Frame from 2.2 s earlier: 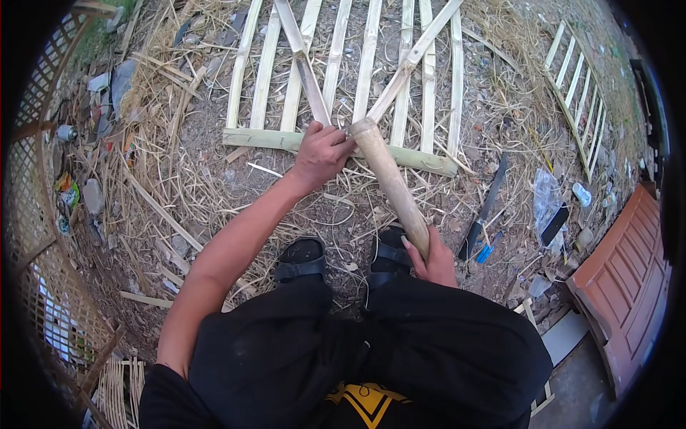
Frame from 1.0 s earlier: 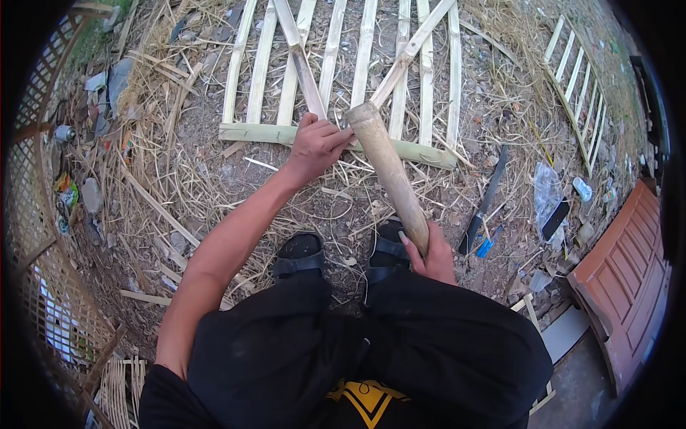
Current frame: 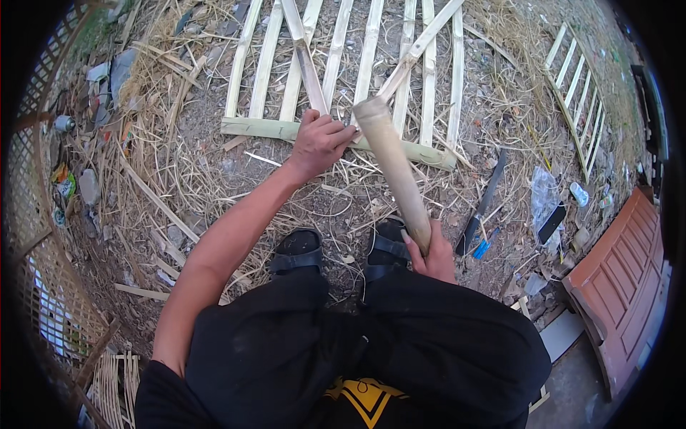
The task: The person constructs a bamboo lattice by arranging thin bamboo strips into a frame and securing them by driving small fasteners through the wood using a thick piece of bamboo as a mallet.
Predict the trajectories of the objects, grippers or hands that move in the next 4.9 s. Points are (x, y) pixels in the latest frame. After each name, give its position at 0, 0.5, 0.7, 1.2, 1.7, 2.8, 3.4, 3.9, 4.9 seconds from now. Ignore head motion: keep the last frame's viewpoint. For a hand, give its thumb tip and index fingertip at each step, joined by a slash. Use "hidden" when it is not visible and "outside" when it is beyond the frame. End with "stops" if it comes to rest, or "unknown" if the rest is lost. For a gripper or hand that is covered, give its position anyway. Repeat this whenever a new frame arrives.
thick bamboo mallet: (398, 177) (396, 178) (391, 184) (404, 167) (425, 159) (394, 168) (405, 167) (478, 165) (497, 140)
left hand: (348, 138)/(350, 135) (346, 138)/(352, 132) (346, 140)/(352, 133) (344, 138)/(349, 132) (347, 136)/(350, 131) (345, 138)/(353, 127) (349, 139)/(357, 129) (356, 139)/(362, 130) (333, 156)/(349, 149)
right hand: (405, 238)/(421, 222) (406, 238)/(422, 220) (404, 237)/(420, 219) (410, 235)/(425, 216) (418, 222)/(429, 217) (399, 227)/(412, 219) (404, 225)/(415, 222) (463, 177)/(464, 180) (488, 147)/(497, 155)

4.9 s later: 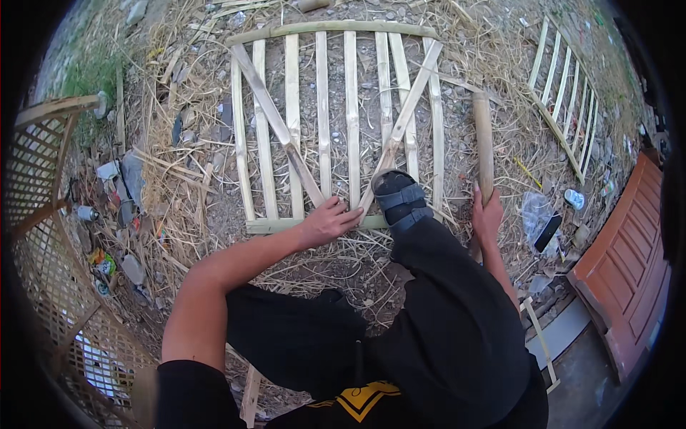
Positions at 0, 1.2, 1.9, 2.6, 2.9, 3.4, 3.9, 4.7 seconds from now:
thick bamboo mallet: (486, 177) (486, 167) (482, 148) (492, 129) (506, 127) (403, 88) (335, 96) (327, 246)
left hand: (343, 228)/(354, 219) (350, 233)/(355, 223) (354, 212)/(351, 206) (361, 219)/(358, 215) (360, 221)/(357, 216) (367, 215)/(361, 218) (366, 217)/(361, 221) (362, 202)/(354, 204)
right hand: (477, 188)/(487, 190) (475, 180)/(486, 181) (470, 165)/(482, 169) (481, 149)/(493, 150) (485, 147)/(497, 145) (419, 115)/(422, 98) (341, 116)/(336, 96) (240, 251)/(257, 227)

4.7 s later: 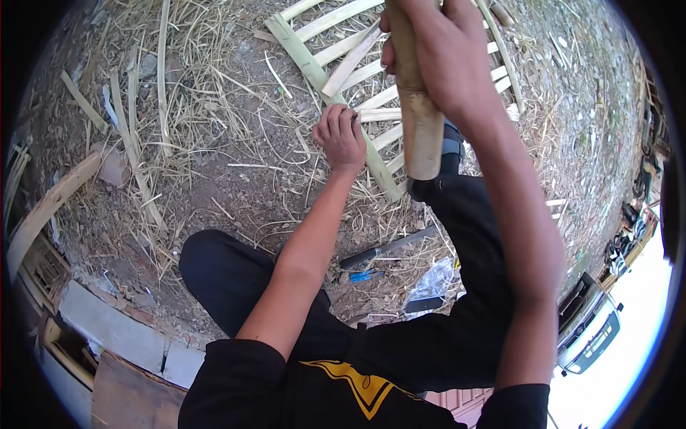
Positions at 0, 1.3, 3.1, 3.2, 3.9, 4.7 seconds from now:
thick bamboo mallet: (416, 75) (367, 183) (374, 176) (375, 177) (403, 180) (375, 186)
left hand: (362, 118)/(356, 111) (354, 125)/(352, 114) (354, 118)/(360, 103) (358, 121)/(364, 104) (358, 127)/(364, 100) (357, 125)/(365, 97)
right hand: outside (357, 203)/(367, 203) (352, 204)/(360, 202) (353, 204)/(360, 202) (366, 203)/(376, 203) (358, 198)/(373, 202)

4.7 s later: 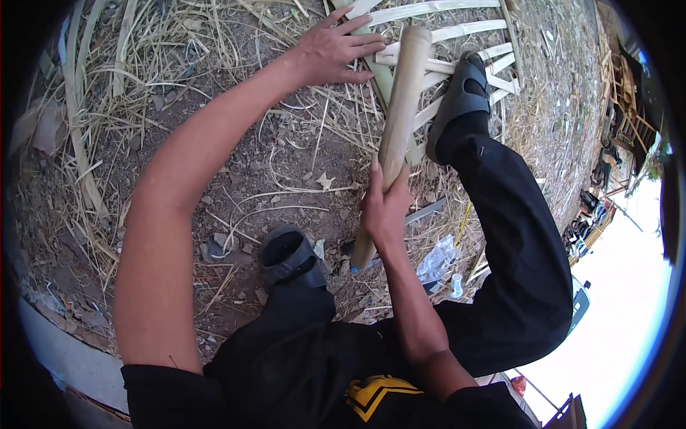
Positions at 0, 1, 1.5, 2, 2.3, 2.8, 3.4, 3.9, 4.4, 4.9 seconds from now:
thick bamboo mallet: (394, 145) (452, 144) (391, 139) (467, 144) (452, 134) (381, 145) (424, 141) (394, 138) (464, 160) (391, 137)
left hand: (369, 74)/(382, 44) (370, 72)/(385, 42) (360, 76)/(372, 43) (365, 76)/(382, 41) (366, 73)/(381, 40) (360, 75)/(372, 41) (369, 73)/(384, 39) (356, 75)/(367, 25) (359, 83)/(376, 27) (359, 86)/(352, 10)
right hand: (375, 158)/(387, 166) (409, 163)/(411, 157) (366, 155)/(376, 163) (416, 161)/(415, 154) (410, 149)/(409, 148) (368, 156)/(373, 163) (391, 151)/(393, 151) (375, 146)/(373, 156) (427, 167)/(406, 165) (369, 159)/(371, 165)

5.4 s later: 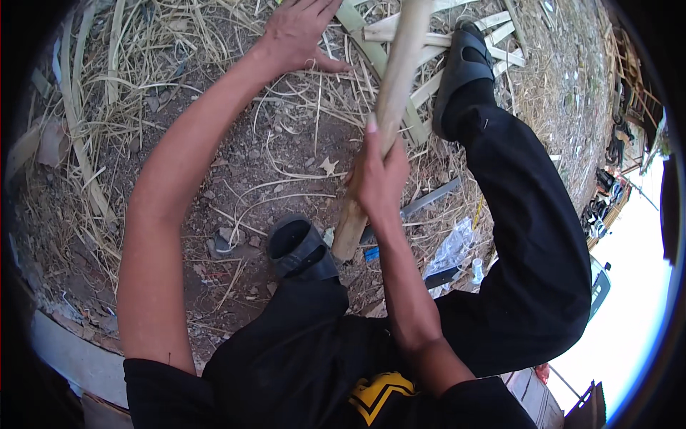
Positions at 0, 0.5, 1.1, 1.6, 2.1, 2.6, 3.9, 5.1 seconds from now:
thick bamboo mallet: (388, 113) (464, 120) (368, 106) (426, 113) (401, 153) (400, 155) (450, 121) (429, 138)
right hand: (367, 125)/(369, 141) (437, 119)/(421, 112) (353, 115)/(353, 133) (395, 104)/(386, 127) (385, 171)/(394, 177) (382, 171)/(391, 177) (421, 142)/(421, 148) (414, 130)/(407, 148)

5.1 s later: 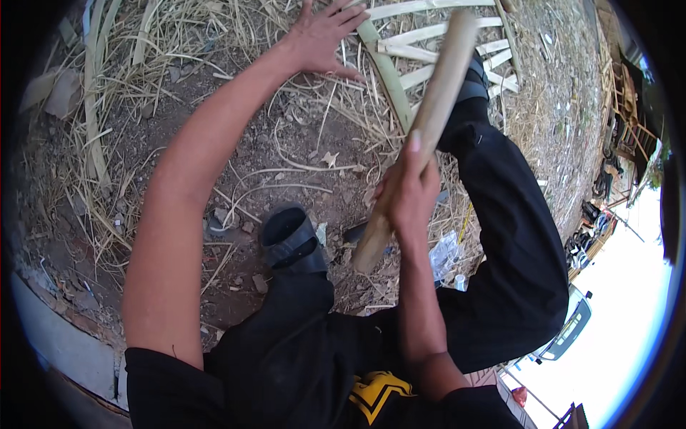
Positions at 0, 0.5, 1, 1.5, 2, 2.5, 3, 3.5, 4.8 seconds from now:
thick bamboo mallet: (423, 139) (452, 120) (512, 134) (619, 374) (601, 242) (496, 201) (501, 181) stops
left hand: (355, 79)/(362, 11) (350, 73)/(359, 10) (367, 75)/(364, 13) (373, 79)/(389, 41) (385, 60)/(383, 41) (355, 55)/(369, 30) (445, 117)/(452, 92) (435, 114)/(442, 95) (435, 113)/(442, 94)
right hand: (411, 131)/(402, 149) (444, 125)/(422, 139) (501, 148)/(460, 152) unknown

